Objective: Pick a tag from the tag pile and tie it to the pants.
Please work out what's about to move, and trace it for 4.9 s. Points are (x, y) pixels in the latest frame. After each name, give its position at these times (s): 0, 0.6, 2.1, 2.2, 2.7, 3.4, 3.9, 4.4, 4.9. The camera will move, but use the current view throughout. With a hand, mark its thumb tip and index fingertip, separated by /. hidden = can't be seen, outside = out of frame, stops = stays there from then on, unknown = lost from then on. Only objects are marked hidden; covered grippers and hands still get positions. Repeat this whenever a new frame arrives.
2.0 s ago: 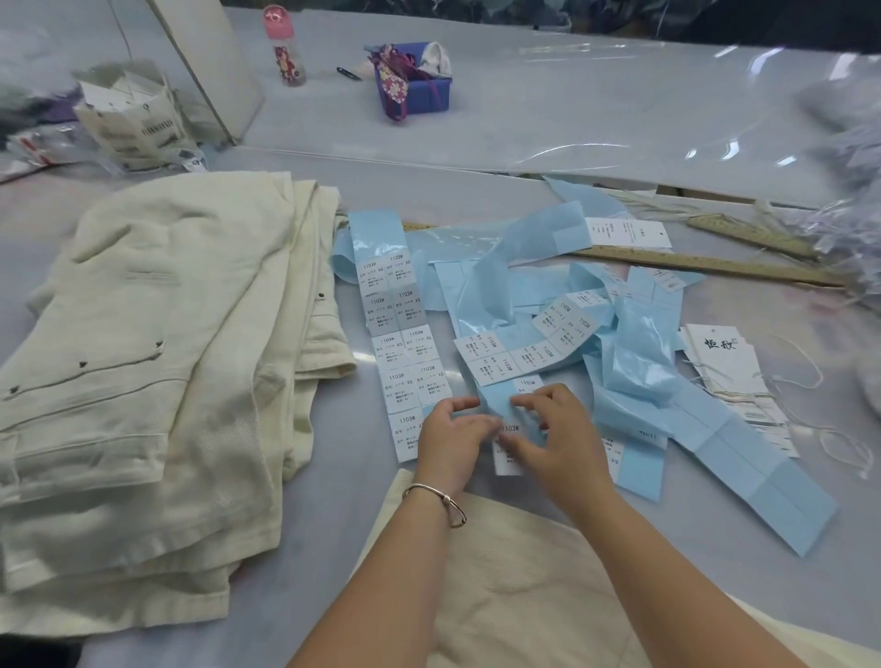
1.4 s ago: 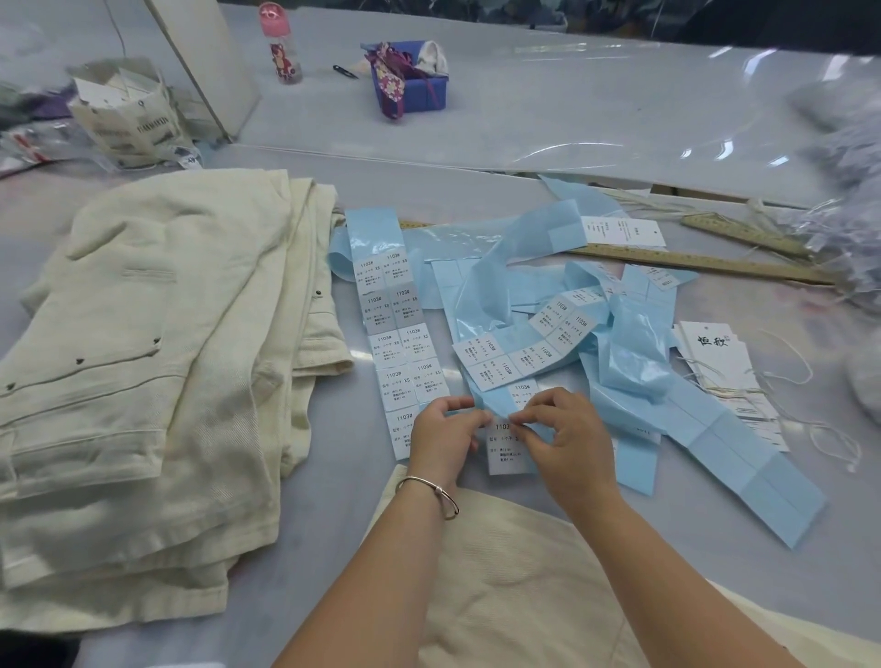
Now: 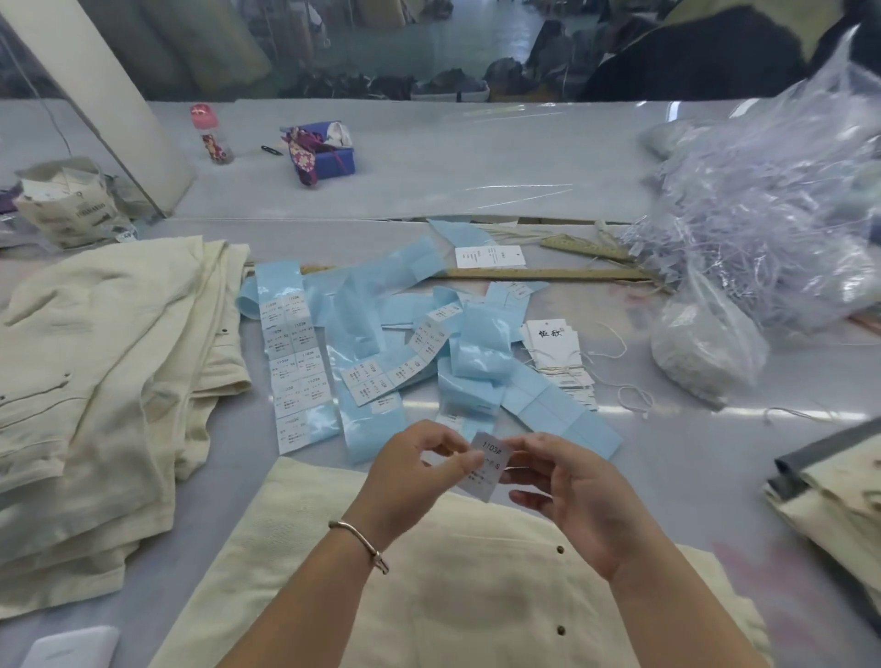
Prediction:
white printed size sticker: (483, 466) (592, 443) (554, 263) (553, 267) (542, 266) (477, 253) (452, 421) (495, 510) (508, 511)
white hang tag with black characters: (552, 344) (552, 344) (557, 335) (560, 334) (561, 342) (566, 367) (557, 532) (571, 580) outside
left hand: (481, 453)/(469, 457) (579, 444)/(578, 442) (584, 328)/(556, 268) (583, 328)/(556, 271) (564, 328)/(540, 273) (534, 309)/(476, 255) (546, 558)/(457, 426) outside/(502, 523) (608, 634)/(528, 532)
right hand: (523, 443)/(498, 446) (643, 412)/(645, 402) (572, 360)/(562, 342) (571, 353)/(562, 342) (564, 352)/(577, 319) (622, 385)/(622, 397) (584, 615)/(579, 597) (599, 665)/outside outside/(645, 653)

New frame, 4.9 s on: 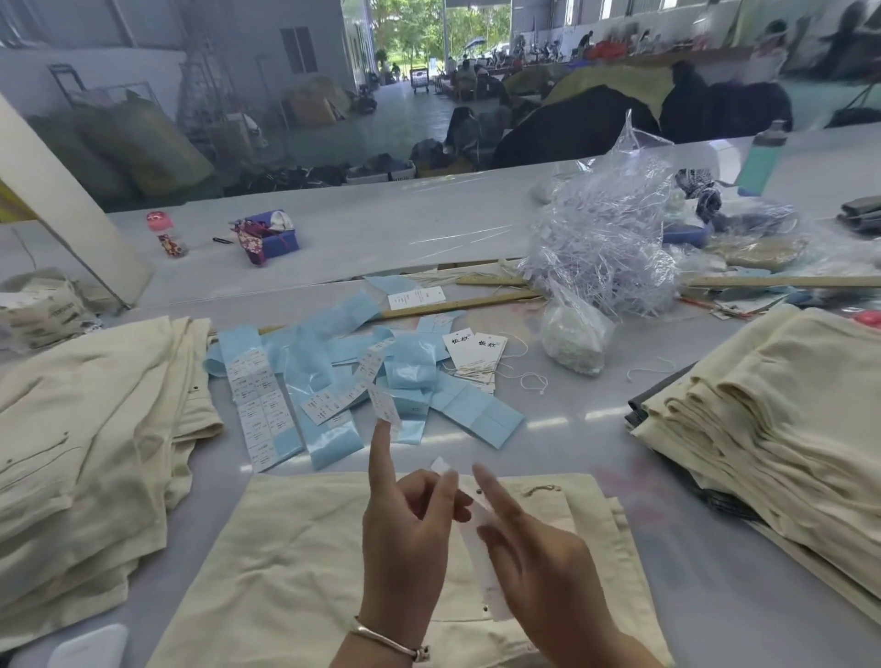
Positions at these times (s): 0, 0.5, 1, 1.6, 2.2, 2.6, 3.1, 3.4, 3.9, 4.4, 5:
white printed size sticker: (384, 405) (480, 492) (488, 495) (497, 489) (531, 520) (524, 540) (490, 492) (481, 484) (480, 478) (463, 487) (498, 530)
white hang tag with black characters: (475, 540) (510, 492) (491, 493) (496, 480) (533, 517) (524, 546) (490, 497) (484, 492) (481, 489) (462, 491) (500, 527)
white tag string: (533, 384) (533, 384) (533, 384) (533, 384) (533, 384) (533, 384) (533, 384) (531, 379) (528, 383) (540, 377) (514, 453)
left hand: (453, 467)/(394, 411) (482, 495)/(468, 496) (502, 503)/(476, 493) (529, 516)/(451, 426) (527, 565)/(494, 487) (530, 518)/(533, 508) (477, 466)/(490, 478) (475, 465)/(480, 471) (472, 458)/(480, 468) (469, 471)/(461, 459) (500, 467)/(495, 466)
right hand: (487, 521)/(475, 474) (508, 544)/(508, 459) (498, 550)/(488, 463) (503, 544)/(498, 453) (532, 490)/(545, 428) (517, 482)/(507, 469) (556, 391)/(558, 394) (534, 377)/(537, 373) (531, 389)/(532, 385) (536, 371)/(529, 364) (510, 454)/(522, 479)

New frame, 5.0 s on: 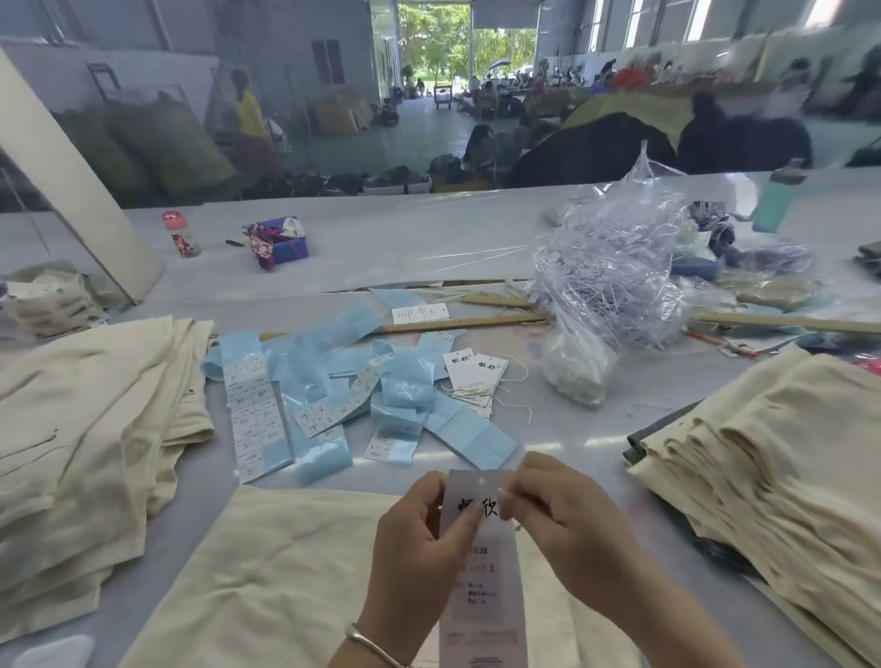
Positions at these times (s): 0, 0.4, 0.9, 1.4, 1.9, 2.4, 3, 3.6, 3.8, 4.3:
white printed size sticker: (478, 576) (508, 619) (570, 649) hidden hidden hidden hidden hidden hidden hidden
white hang tag with black characters: (482, 570) (505, 606) (557, 634) (586, 538) (605, 474) (656, 546) (656, 546) (646, 547) (636, 532) (588, 522)
white tag string: (501, 492) (521, 512) (554, 535) (572, 515) (596, 448) (531, 515) (511, 510) (546, 516) (552, 514) (569, 493)
left hand: (485, 507)/(480, 505) (519, 525)/(531, 518) (557, 539)/(557, 549) (559, 501)/(566, 508) (527, 514)/(522, 499) (521, 508)/(522, 514) (512, 505)/(513, 511) (539, 497)/(539, 496) (545, 506)/(548, 502) (562, 494)/(561, 500)
right hand: (496, 493)/(506, 522) (517, 508)/(532, 542) (549, 541)/(553, 575) (574, 514)/(578, 524) (608, 451)/(611, 459) (541, 524)/(543, 528) (526, 508)/(516, 506) (594, 524)/(592, 526) (594, 514)/(595, 517) (567, 492)/(570, 491)

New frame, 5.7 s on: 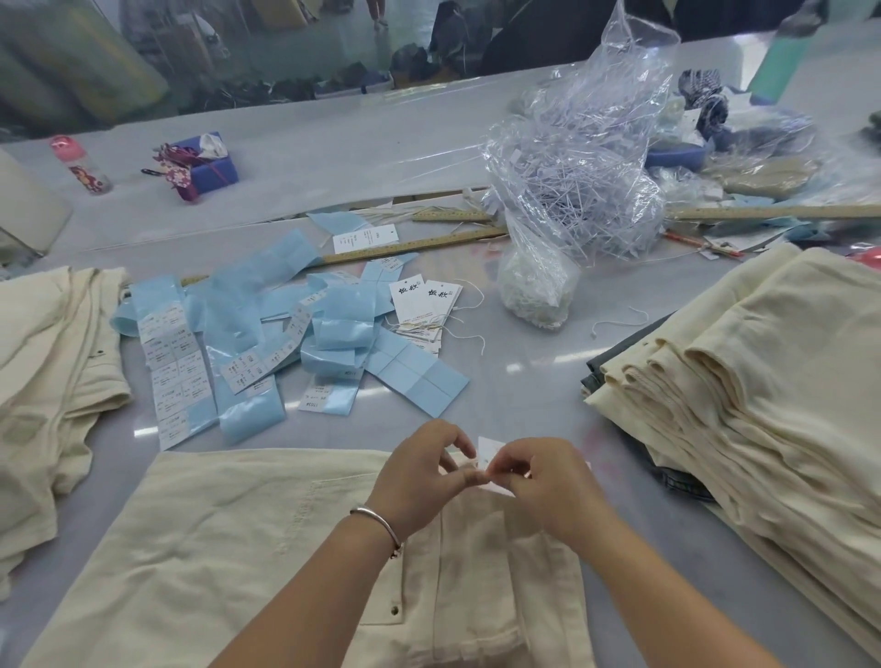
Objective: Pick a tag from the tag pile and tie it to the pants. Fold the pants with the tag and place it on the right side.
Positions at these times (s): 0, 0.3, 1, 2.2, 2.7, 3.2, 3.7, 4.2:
white hang tag with black characters: (523, 470) (528, 489) (512, 621) outside hidden hidden hidden hidden
beige pants: (330, 565) (330, 565) (317, 619) outside (677, 431) stops
beige pants: (30, 344) (30, 344) (30, 344) (30, 344) (30, 344) (30, 344) outside outside
left hand: (489, 474)/(473, 456) (274, 532)/(288, 529) (110, 614)/(136, 571) outside/(857, 422) (589, 427)/(602, 421) outside outside outside
right hand: (498, 470)/(487, 472) (393, 511)/(383, 465) (409, 574)/(416, 544) outside (877, 462)/outside (71, 414)/(88, 411) outside/(6, 400) outside

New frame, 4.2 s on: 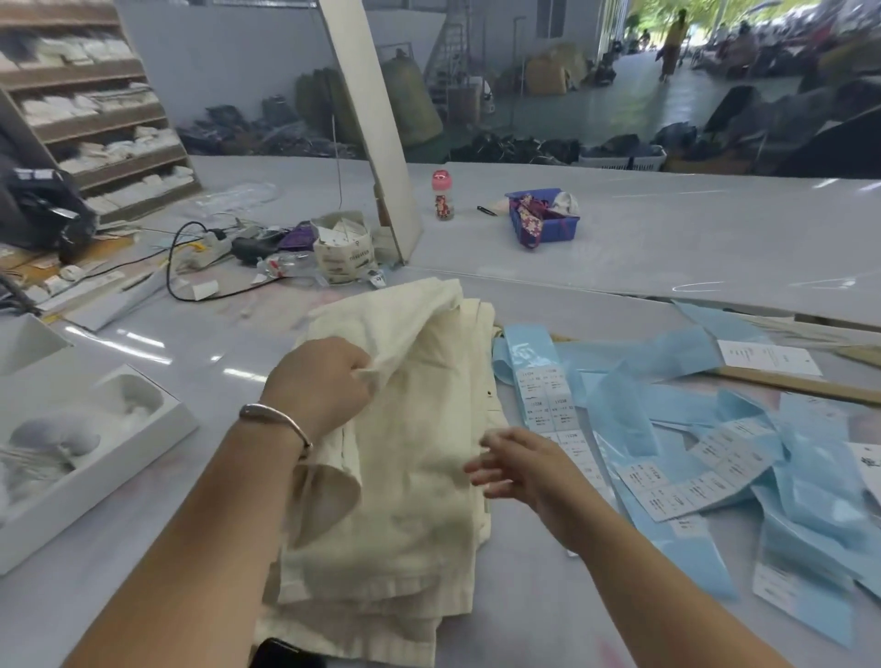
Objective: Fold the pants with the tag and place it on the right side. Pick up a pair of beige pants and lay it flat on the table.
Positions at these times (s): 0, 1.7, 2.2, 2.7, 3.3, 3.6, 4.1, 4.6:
beige pants: (358, 386) (499, 528) outside hidden hidden hidden hidden outside
left hand: (370, 375)/(360, 380) (305, 310)/(357, 259) unknown
right hand: (481, 436)/(480, 448) outside/(650, 393) unknown

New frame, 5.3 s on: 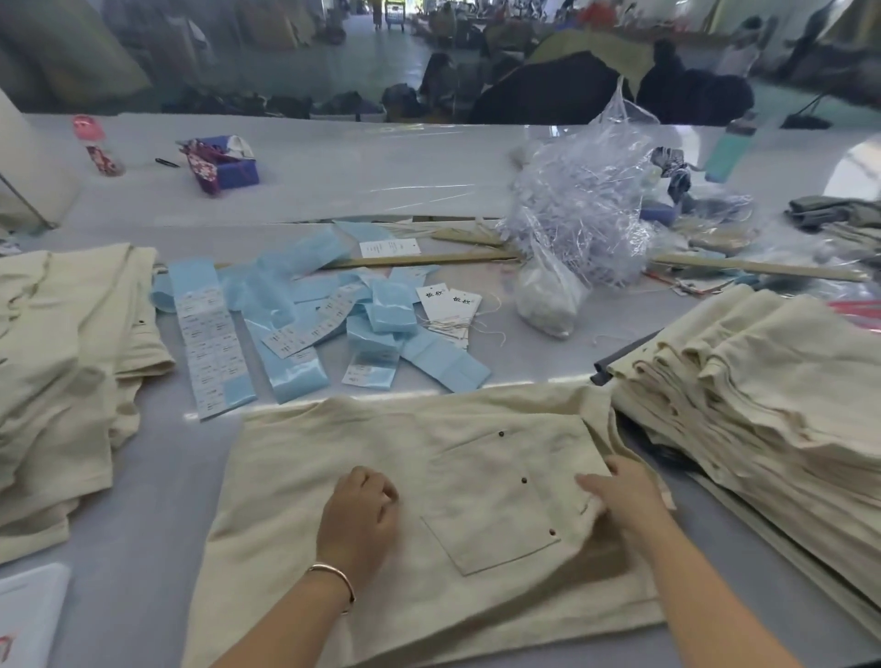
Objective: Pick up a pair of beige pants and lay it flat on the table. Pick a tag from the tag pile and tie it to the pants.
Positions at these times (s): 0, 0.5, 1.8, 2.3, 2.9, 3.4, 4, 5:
beige pants: (434, 516) (446, 511) (461, 522) (488, 526) stops
white printed size sticker: (211, 399) (211, 399) (211, 399) (211, 399) (211, 399) (216, 402) (222, 405) (262, 365)
left hand: (383, 503)/(390, 505) (491, 464)/(499, 470) (566, 475)/(559, 432) (302, 494)/(306, 478) (228, 397)/(182, 398) (221, 395)/(196, 385) (213, 397)/(210, 377) (198, 381)/(190, 378)
right hand: (575, 476)/(581, 473) (524, 502)/(520, 484) (564, 472)/(564, 474) (375, 452)/(373, 445) (254, 387)/(246, 384) (240, 390)/(230, 380) (222, 383)/(230, 379) (283, 369)/(281, 363)

